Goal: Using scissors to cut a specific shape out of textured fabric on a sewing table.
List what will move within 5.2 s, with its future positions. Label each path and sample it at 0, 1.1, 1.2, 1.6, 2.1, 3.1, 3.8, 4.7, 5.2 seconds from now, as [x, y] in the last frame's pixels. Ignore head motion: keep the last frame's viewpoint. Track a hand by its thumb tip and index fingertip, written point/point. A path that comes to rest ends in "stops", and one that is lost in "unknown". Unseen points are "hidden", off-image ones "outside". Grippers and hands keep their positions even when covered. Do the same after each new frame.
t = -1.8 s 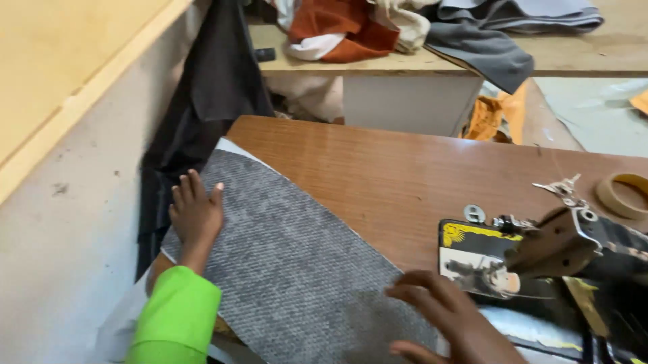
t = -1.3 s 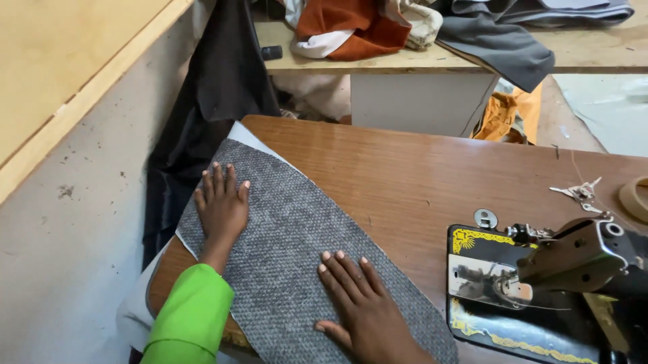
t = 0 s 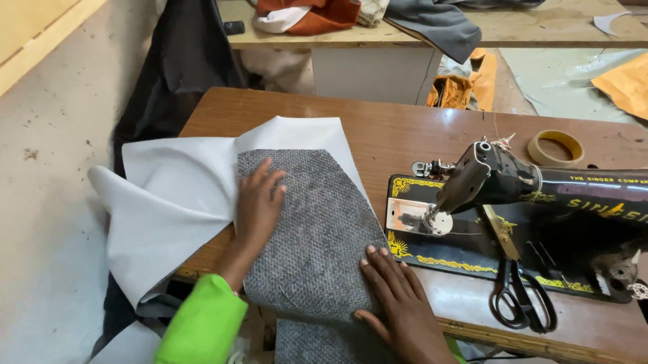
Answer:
grey textured fabric piece: [316, 243] [310, 245] [309, 246] [308, 243] [311, 253] [308, 237] [314, 251] [314, 254] [315, 259]
white ribbed fabric sheet: [197, 192] [175, 199] [173, 201] [189, 204] [195, 235] [191, 185] [196, 188] [199, 192] [210, 194]
left hand: [283, 189]/[282, 173] [248, 175]/[240, 165] [243, 172]/[238, 160] [191, 190]/[167, 168] [217, 214]/[188, 196] [259, 160]/[254, 165] [258, 166]/[248, 168] [273, 172]/[249, 149] [353, 199]/[333, 170]
right hand: [354, 312]/[361, 261] [355, 310]/[358, 261] [354, 310]/[358, 260] [354, 310]/[360, 257] [366, 323]/[368, 273] [336, 286]/[353, 242] [431, 321]/[417, 331] [390, 341]/[390, 346] [398, 348]/[386, 341]

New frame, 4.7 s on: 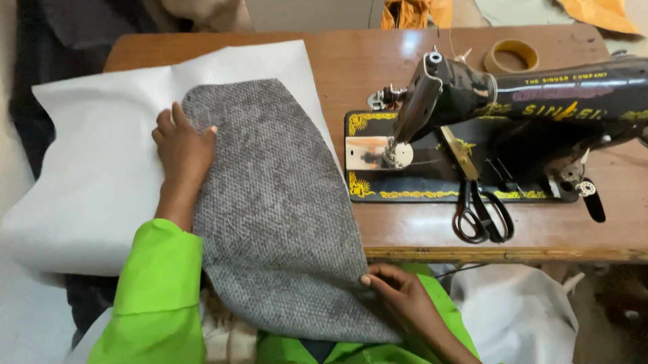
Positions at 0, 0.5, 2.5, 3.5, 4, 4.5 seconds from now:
scissors with gold blades and black handles: [471, 181] [471, 181] [471, 181] hidden hidden [388, 300]
grey textured fabric piece: [278, 212] [278, 217] [277, 210] [275, 206] [267, 212] [265, 214]
white ribbed fabric sheet: [137, 167] [143, 167] [145, 178] [156, 176] [160, 176] [156, 182]
left hand: [216, 132]/[181, 109] [308, 148]/[281, 119] [291, 128]/[267, 105] [338, 158]/[310, 135] [341, 173]/[315, 148] [339, 176]/[313, 147]
right hand: [365, 281]/[365, 285] [371, 287]/[361, 282] [420, 322]/[401, 322] unknown

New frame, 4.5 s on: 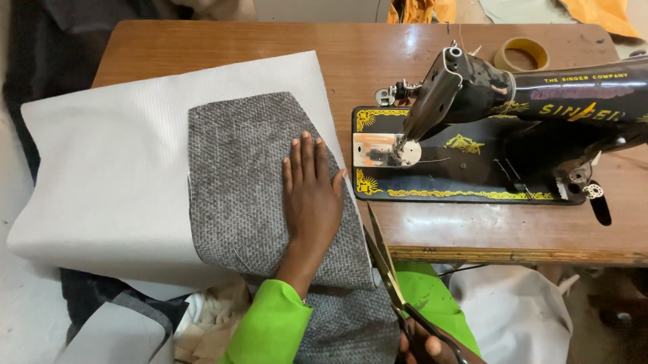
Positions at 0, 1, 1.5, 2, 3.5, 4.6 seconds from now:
scissors with gold blades and black handles: [395, 297] [383, 291] [389, 291] [382, 285] [371, 257] [367, 225]
right hand: [429, 340]/[395, 333] [400, 326]/[393, 344] [419, 333]/[396, 347] [409, 330]/[393, 323] [380, 279]/[380, 306] [378, 243]/[389, 270]

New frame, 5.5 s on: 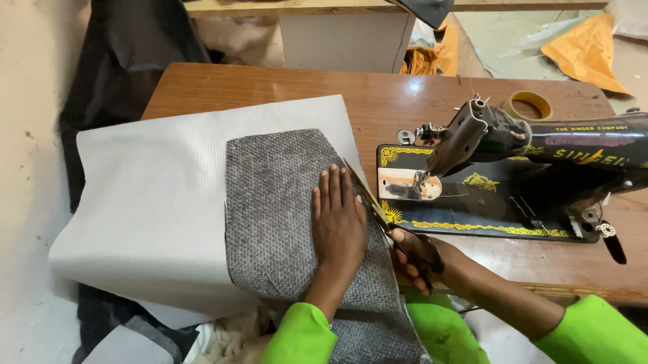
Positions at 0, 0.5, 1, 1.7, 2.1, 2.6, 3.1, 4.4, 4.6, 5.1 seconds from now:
scissors with gold blades and black handles: [384, 220] [383, 224] [376, 202] [375, 205] [369, 193] [362, 182] [359, 171] [406, 194] [429, 161] [362, 111]
left hand: [359, 197]/[345, 172] [357, 200]/[345, 174] [355, 202]/[343, 170] [330, 164]/[325, 148] [326, 160]/[318, 140] [334, 157]/[319, 135] stops
right hand: [395, 230]/[399, 261] [391, 240]/[397, 265] [382, 208]/[391, 240] [381, 217]/[390, 241] [377, 193]/[389, 230] [366, 190]/[379, 215] [365, 171]/[382, 203] [423, 210]/[404, 216] [451, 197]/[480, 202] [384, 112]/[398, 110]

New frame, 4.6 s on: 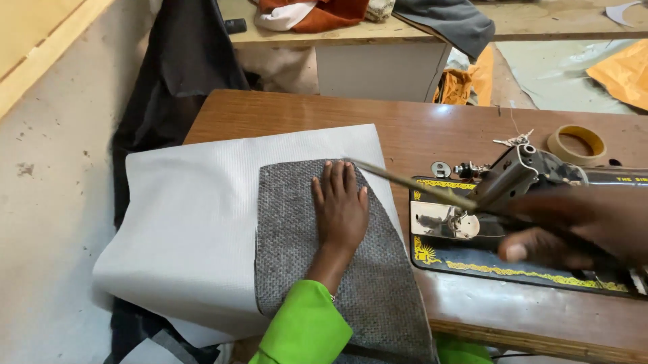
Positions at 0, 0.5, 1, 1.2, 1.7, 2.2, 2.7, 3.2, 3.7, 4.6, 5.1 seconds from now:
scissors with gold blades and black handles: [471, 205] [396, 144] [422, 145] [413, 148] [387, 153] [385, 153] [380, 156] [380, 153] [359, 150] [349, 148] [338, 155]
right hand: [496, 247]/[529, 254] [420, 147]/[435, 145] [425, 146]/[443, 156] [428, 144]/[447, 156] [410, 152]/[430, 161] [409, 155]/[427, 163] [402, 167]/[416, 166] [405, 164]/[425, 148] [379, 169]/[388, 163] [370, 167]/[384, 157] [359, 168]/[378, 157]

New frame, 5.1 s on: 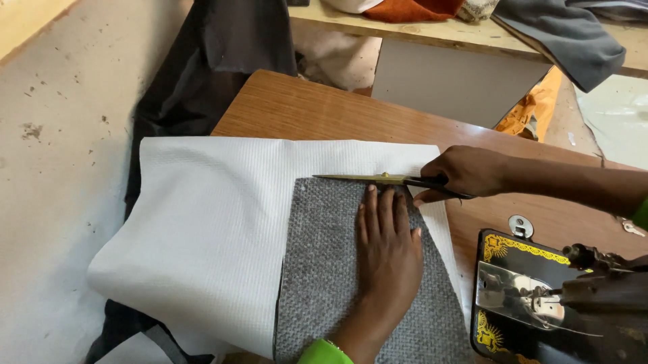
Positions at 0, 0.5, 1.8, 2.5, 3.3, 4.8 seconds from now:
scissors with gold blades and black handles: [395, 179] [377, 176] [505, 179] [417, 325] outside outside
left hand: [420, 229]/[401, 196] [419, 228]/[401, 194] [420, 230]/[399, 195] [294, 224]/[304, 197] [247, 241]/[247, 218] [246, 242]/[244, 220]
right hand: [418, 202]/[443, 192] [398, 207]/[402, 198] [538, 239]/[591, 211] [420, 338]/outside outside outside

